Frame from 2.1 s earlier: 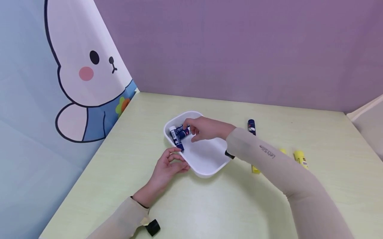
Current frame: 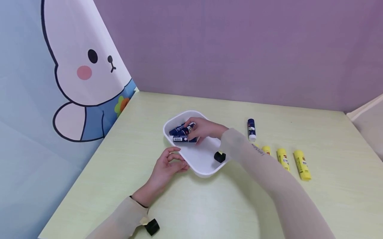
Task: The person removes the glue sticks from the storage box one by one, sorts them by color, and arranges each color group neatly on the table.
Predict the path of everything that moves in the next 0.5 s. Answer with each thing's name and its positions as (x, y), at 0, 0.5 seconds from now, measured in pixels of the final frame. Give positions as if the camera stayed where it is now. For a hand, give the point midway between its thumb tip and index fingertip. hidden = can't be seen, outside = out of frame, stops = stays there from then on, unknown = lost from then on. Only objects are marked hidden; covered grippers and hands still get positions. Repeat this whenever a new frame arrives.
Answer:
blue glue stick: (184, 139) (192, 135)
right hand: (185, 134) (193, 124)

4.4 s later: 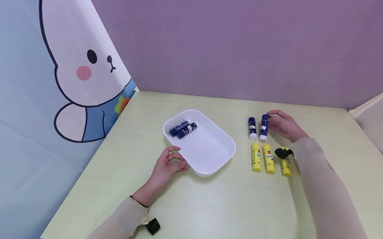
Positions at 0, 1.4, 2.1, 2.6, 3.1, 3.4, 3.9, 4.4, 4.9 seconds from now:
right hand: (267, 116) (259, 120) (262, 120) (264, 119) (266, 118) (267, 117) (265, 117) (258, 114) (248, 114)

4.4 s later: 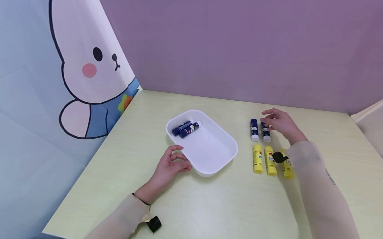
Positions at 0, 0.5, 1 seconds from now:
right hand: (260, 116) (250, 116) (240, 117)

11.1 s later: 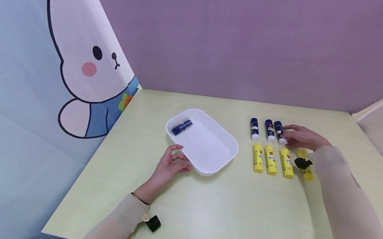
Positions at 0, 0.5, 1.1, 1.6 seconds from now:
right hand: (281, 132) (283, 133) (285, 126) (275, 119)

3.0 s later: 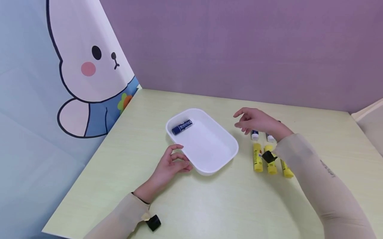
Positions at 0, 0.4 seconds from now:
right hand: (233, 122) (225, 125)

